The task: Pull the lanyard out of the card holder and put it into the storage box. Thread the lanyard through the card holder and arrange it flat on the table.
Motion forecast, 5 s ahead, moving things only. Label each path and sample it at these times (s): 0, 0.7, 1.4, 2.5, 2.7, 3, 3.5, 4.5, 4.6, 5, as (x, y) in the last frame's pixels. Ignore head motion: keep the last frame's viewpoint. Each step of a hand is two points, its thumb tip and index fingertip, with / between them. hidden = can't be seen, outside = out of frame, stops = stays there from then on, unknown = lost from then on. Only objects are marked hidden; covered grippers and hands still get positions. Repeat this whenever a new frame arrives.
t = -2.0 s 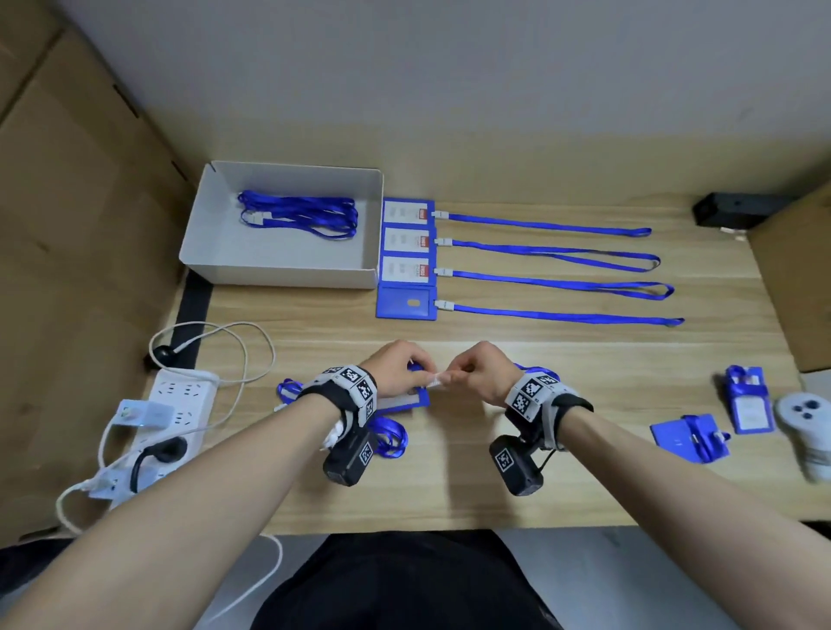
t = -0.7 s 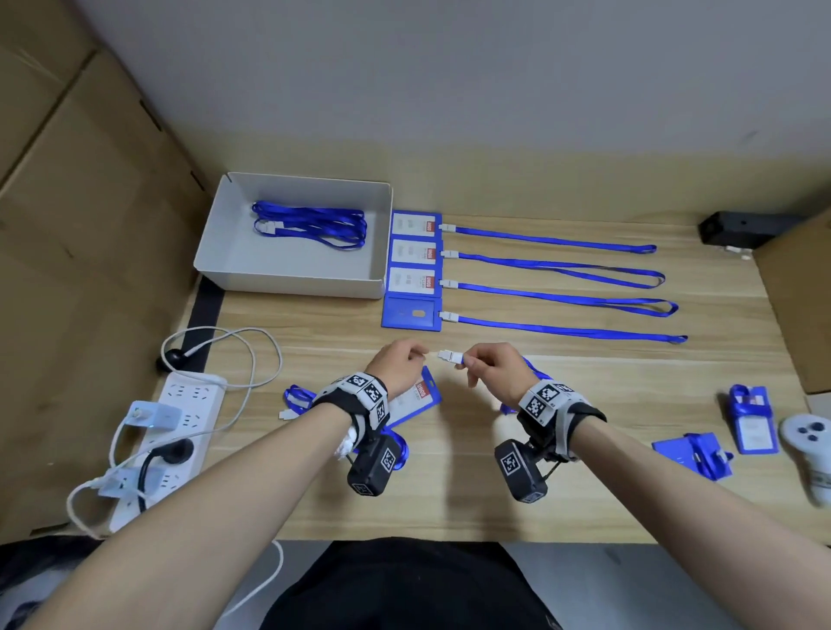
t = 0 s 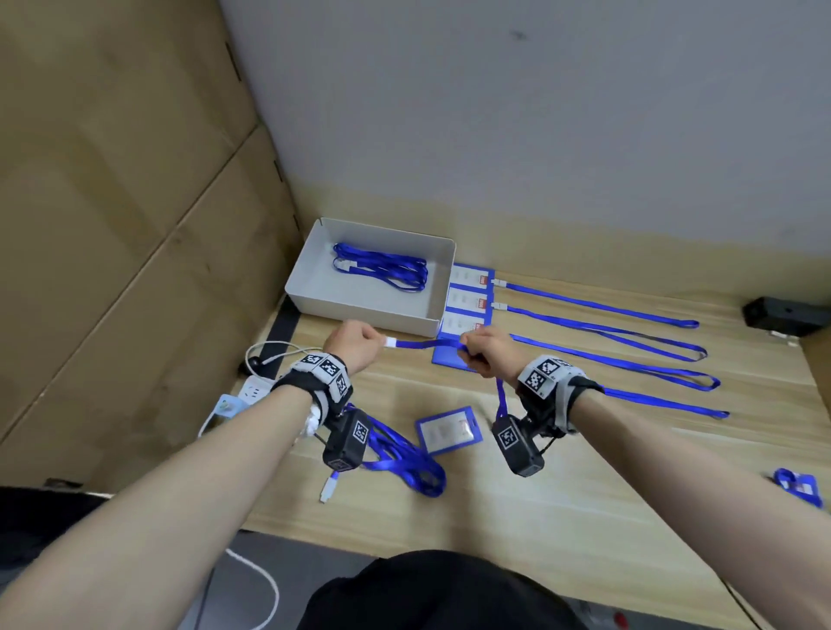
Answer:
blue lanyard with white clip: (435, 344) (561, 442) (566, 451) (457, 341) (413, 299) (391, 271) (376, 288) (367, 269) stops
left hand: (384, 337)/(386, 347) (519, 438)/(518, 443) (542, 453)/(538, 439) (409, 329)/(414, 328) (364, 291)/(373, 291) (345, 264)/(352, 264) (338, 276)/(345, 281) (406, 287)/(405, 293) (406, 321)/(400, 327) (348, 418)/(348, 417)
right hand: (468, 351)/(471, 361) (579, 431)/(597, 446) (586, 451)/(587, 460) (509, 348)/(515, 364) (464, 306)/(469, 319) (447, 283)/(444, 278) (418, 294)/(421, 299) (432, 338)/(426, 346) (426, 368)/(419, 376) (364, 442)/(373, 437)

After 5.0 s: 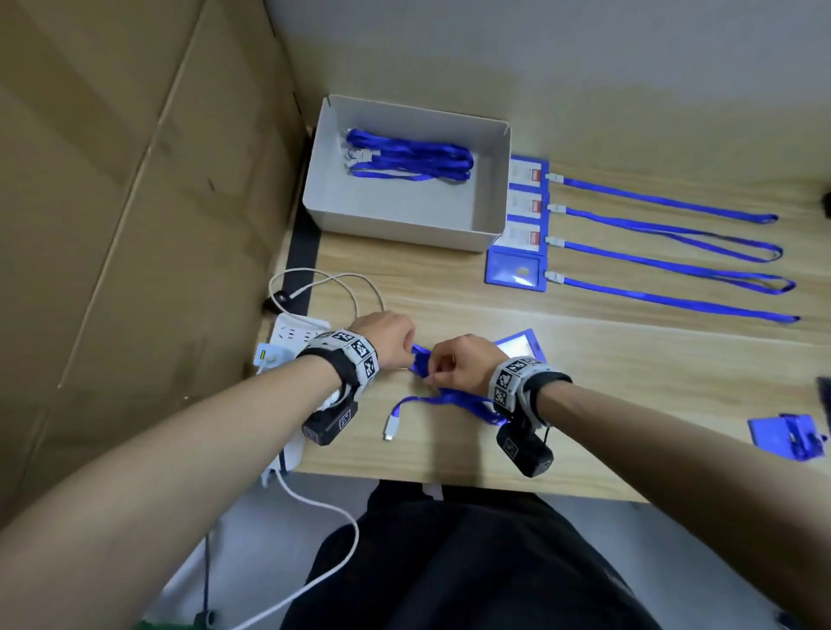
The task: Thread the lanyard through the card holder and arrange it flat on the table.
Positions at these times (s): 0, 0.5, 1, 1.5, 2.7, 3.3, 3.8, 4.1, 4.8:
blue card holder: (521, 348) (521, 348) (521, 348) (521, 348) (521, 348) (521, 348) (521, 348) (521, 348) (537, 362)
blue lanyard with white clip: (445, 396) (428, 389) (485, 301) (600, 312) (653, 335) (634, 298) (683, 344) (698, 361) (709, 373)
left hand: (405, 357)/(404, 355) (409, 399)/(395, 403) (409, 285)/(414, 307) (511, 284)/(510, 296) (640, 295)/(645, 289) (647, 293)/(631, 298) (646, 306)/(635, 323) (577, 336)/(571, 339) (533, 365)/(527, 358)
right hand: (428, 382)/(435, 375) (429, 395)/(438, 395) (534, 309)/(540, 337) (664, 322)/(669, 345) (646, 306)/(638, 317) (650, 299)/(646, 320) (665, 301)/(660, 313) (620, 341)/(622, 352) (585, 353)/(585, 360)

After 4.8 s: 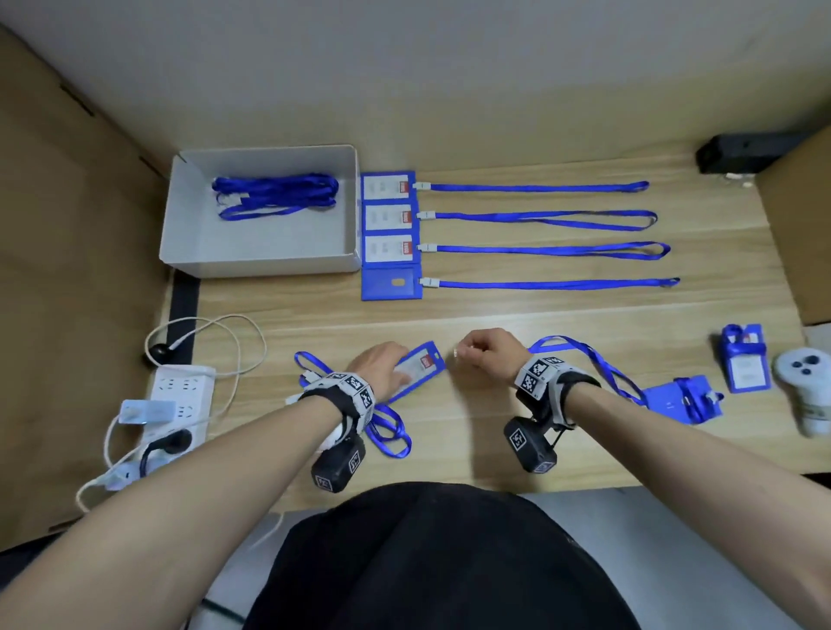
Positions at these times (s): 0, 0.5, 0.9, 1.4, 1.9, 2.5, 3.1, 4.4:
blue card holder: (417, 368) (423, 329) (424, 327) (428, 328) (423, 312) (415, 309) (409, 315) (396, 319)
blue lanyard with white clip: (580, 351) (509, 346) (516, 339) (522, 345) (510, 336) (505, 340) (511, 342) (542, 345)
left hand: (407, 372)/(403, 366) (410, 326)/(410, 318) (417, 316)/(418, 317) (424, 318)/(422, 315) (418, 302)/(418, 300) (411, 297)/(405, 299) (404, 304)/(400, 309) (384, 353)/(402, 324)
right hand: (458, 351)/(458, 358) (463, 315)/(455, 317) (456, 311)/(450, 316) (464, 304)/(463, 312) (466, 298)/(450, 297) (450, 299)/(445, 300) (447, 305)/(446, 294) (422, 320)/(423, 327)

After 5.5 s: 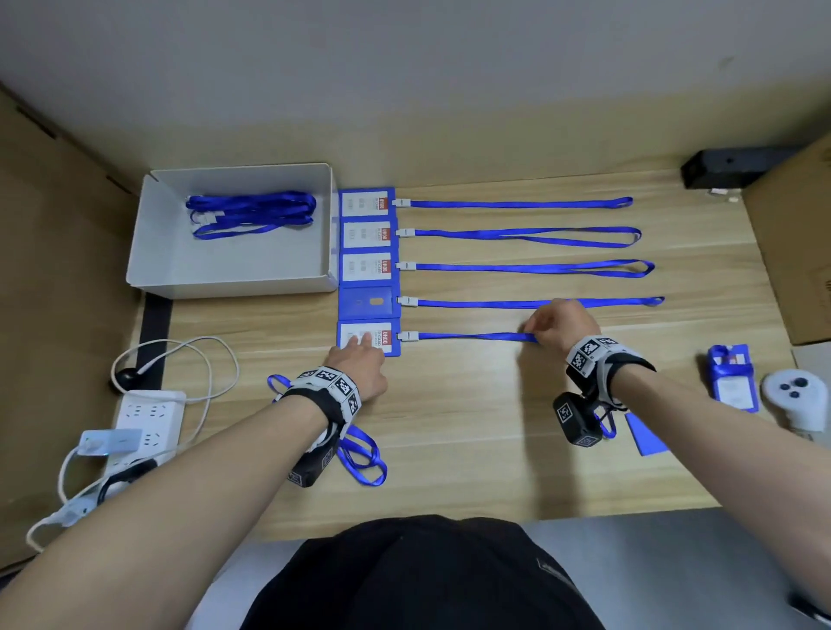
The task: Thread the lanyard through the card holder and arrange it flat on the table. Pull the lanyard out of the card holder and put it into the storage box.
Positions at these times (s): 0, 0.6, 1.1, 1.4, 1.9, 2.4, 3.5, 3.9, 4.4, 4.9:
blue lanyard with white clip: (506, 336) (516, 338) (390, 331) (437, 331) (505, 332) (526, 331) (572, 333) (574, 336) (575, 349) (575, 349)
blue card holder: (648, 435) (648, 435) (648, 435) (648, 435) (648, 435) (648, 435) (648, 435) (648, 435) (679, 431) (602, 414)
blue lanyard with white clip: (688, 418) (688, 418) (688, 418) (688, 418) (688, 418) (688, 418) hidden hidden (675, 420) (598, 411)
left hand: (373, 377)/(375, 360) (371, 373)/(378, 350) (372, 370)/(377, 348) (373, 371)/(373, 349) (381, 366)/(369, 368) (483, 352)/(481, 340) (522, 373)/(507, 327) (511, 370)/(508, 327) (581, 371)/(587, 356) (575, 427)/(581, 394)
right hand: (539, 338)/(527, 339) (416, 345)/(427, 340) (408, 331)/(416, 354) (465, 331)/(466, 347) (530, 335)/(529, 342) (529, 333)/(527, 335) (644, 331)/(649, 335) (669, 329)/(663, 316) (708, 423)/(700, 404) (613, 438)/(621, 419)

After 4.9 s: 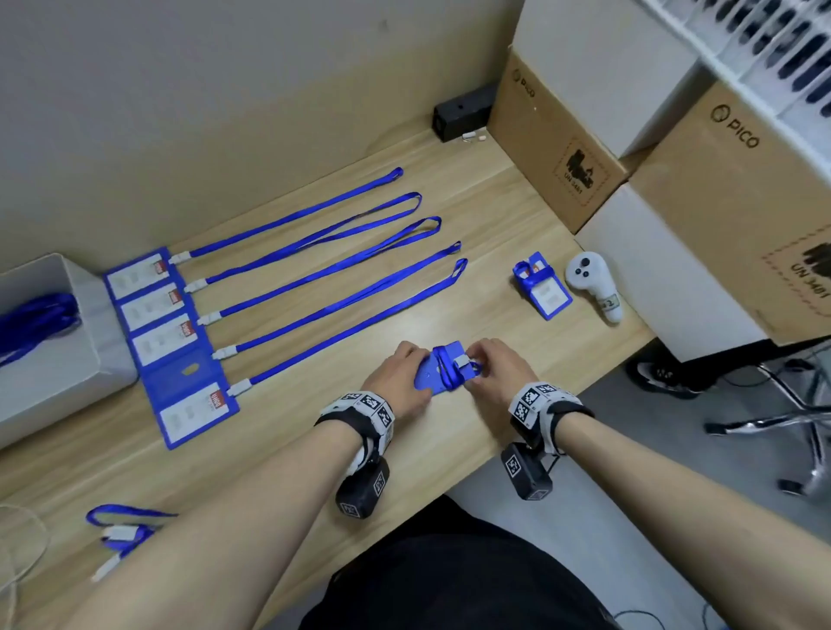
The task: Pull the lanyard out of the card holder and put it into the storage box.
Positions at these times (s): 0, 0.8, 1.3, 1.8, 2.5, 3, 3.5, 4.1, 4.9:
blue card holder: (443, 369) (224, 394) (54, 385) outside (6, 326) (81, 344) (50, 342) (83, 354) (275, 475)
blue lanyard with white clip: (452, 366) (231, 366) (56, 337) outside outside (19, 325) outside (127, 364) (328, 398)
left hand: (429, 393)/(426, 359) (227, 392)/(235, 382) (68, 371)/(78, 360) outside outside outside/(12, 388) (0, 350)/(14, 354) (9, 378)/(25, 361) (247, 485)/(258, 477)
right hand: (468, 383)/(467, 363) (265, 375)/(278, 368) (77, 347)/(122, 326) (48, 342)/(34, 306) (47, 254)/(56, 255) (65, 291)/(65, 290) (46, 339)/(112, 356) (198, 290)/(222, 326) (348, 407)/(330, 366)

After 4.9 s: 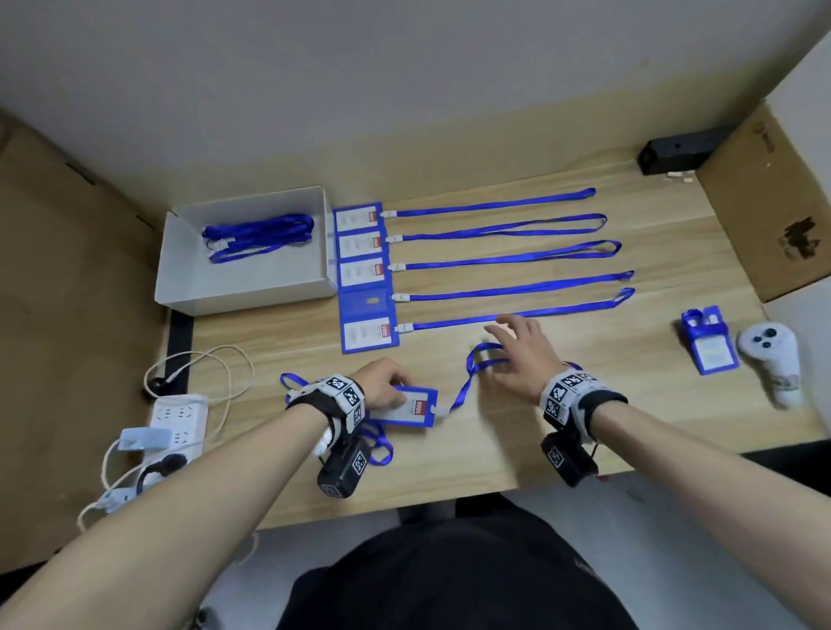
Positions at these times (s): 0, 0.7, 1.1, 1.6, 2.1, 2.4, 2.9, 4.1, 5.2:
blue card holder: (406, 407) (373, 385) (378, 370) (391, 356) (412, 389) (419, 403) stops
blue lanyard with white clip: (483, 360) (463, 399) (459, 373) (460, 362) (470, 374) (481, 385) (511, 381) (568, 389) (423, 317)
left hand: (401, 400)/(410, 398) (380, 367)/(377, 360) (407, 335)/(400, 341) (409, 325)/(401, 323) (417, 374)/(422, 366) (445, 347)/(448, 356) (480, 344)/(481, 364) (569, 418)/(554, 412) (365, 334)/(365, 344)
right hand: (493, 374)/(486, 337) (414, 356)/(418, 372) (414, 327)/(423, 348) (426, 318)/(450, 339) (459, 348)/(467, 369) (492, 359)/(490, 379) (510, 354)/(525, 373) (568, 369)/(579, 381) (476, 303)/(485, 312)

